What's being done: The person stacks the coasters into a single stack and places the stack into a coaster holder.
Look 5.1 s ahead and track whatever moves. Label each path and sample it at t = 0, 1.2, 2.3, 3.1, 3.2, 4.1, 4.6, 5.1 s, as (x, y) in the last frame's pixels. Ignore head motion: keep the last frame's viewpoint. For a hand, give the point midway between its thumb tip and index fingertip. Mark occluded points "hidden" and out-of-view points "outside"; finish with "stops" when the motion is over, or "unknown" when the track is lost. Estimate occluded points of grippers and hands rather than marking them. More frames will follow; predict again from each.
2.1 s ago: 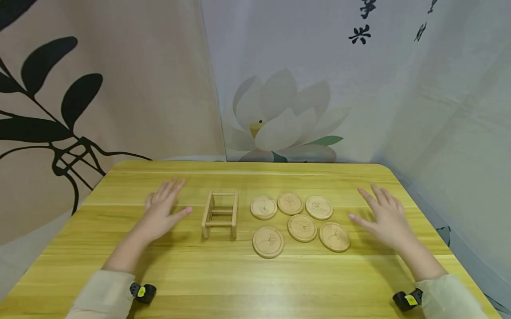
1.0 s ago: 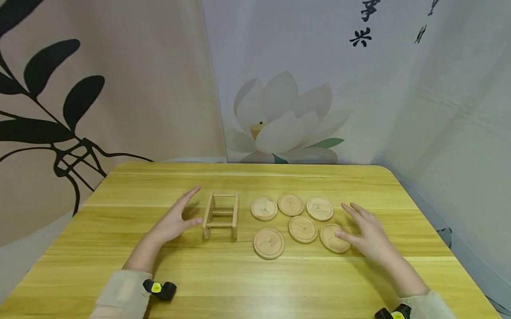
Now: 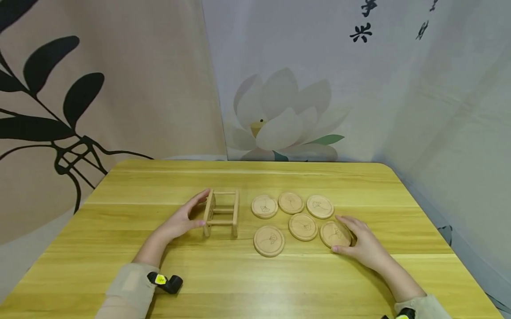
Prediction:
round wooden coaster: (335, 235) (335, 234) (337, 229) (321, 228) (317, 229) (301, 230) (289, 232) (281, 234)
right hand: (328, 232) (328, 234) (330, 229) (314, 228) (310, 228) (294, 230) (282, 233) (274, 235)

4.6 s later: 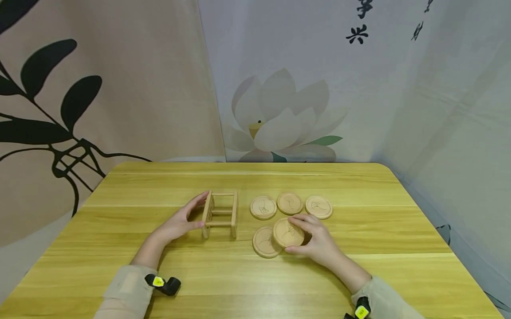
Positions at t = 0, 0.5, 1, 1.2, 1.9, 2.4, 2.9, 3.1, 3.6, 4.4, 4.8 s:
round wooden coaster: (288, 233) (280, 235) (271, 238) stops
right hand: (281, 234) (273, 236) (265, 238) (263, 239) (261, 240) (262, 240) (261, 240) (261, 241) (262, 240) (271, 224) (273, 213)

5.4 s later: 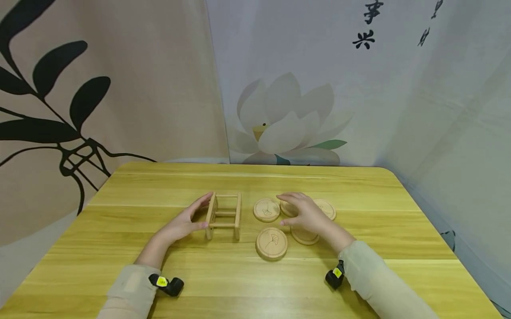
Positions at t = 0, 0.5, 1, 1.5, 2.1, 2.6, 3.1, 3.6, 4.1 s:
right hand: (274, 209) (269, 208) (265, 209) (263, 211) (261, 212) (262, 211) (263, 208) (265, 208) (268, 209)

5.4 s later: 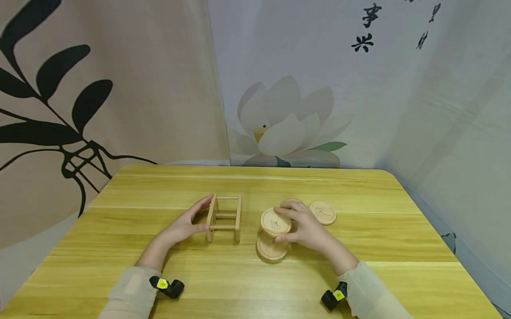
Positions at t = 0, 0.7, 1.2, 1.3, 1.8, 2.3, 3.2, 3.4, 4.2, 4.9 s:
round wooden coaster: (275, 222) (276, 231) (275, 237) (275, 238) stops
right hand: (270, 223) (270, 233) (269, 240) (269, 241) (267, 243) (267, 245) (267, 243) (271, 240) (292, 232) (301, 232)

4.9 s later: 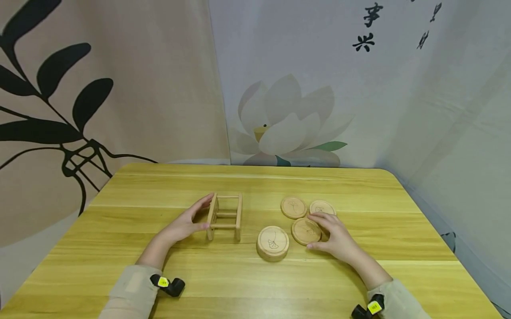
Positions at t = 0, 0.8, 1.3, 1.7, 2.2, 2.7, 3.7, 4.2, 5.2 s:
round wooden coaster: (307, 231) (307, 231) (306, 232) (307, 231) (307, 230) (307, 229) (293, 230) (284, 233) (275, 237)

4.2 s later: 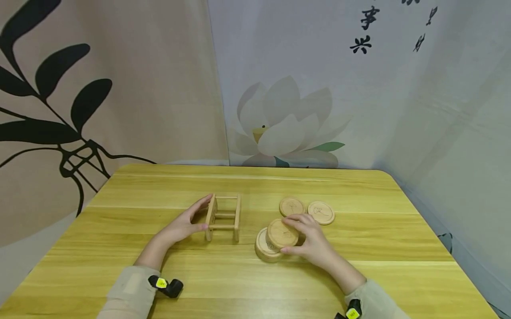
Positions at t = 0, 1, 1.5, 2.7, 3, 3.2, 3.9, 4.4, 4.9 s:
round wooden coaster: (283, 233) (273, 238) stops
right hand: (276, 234) (267, 239) (265, 241) (274, 233) (282, 226) (288, 222) (304, 214) (313, 211) (316, 211)

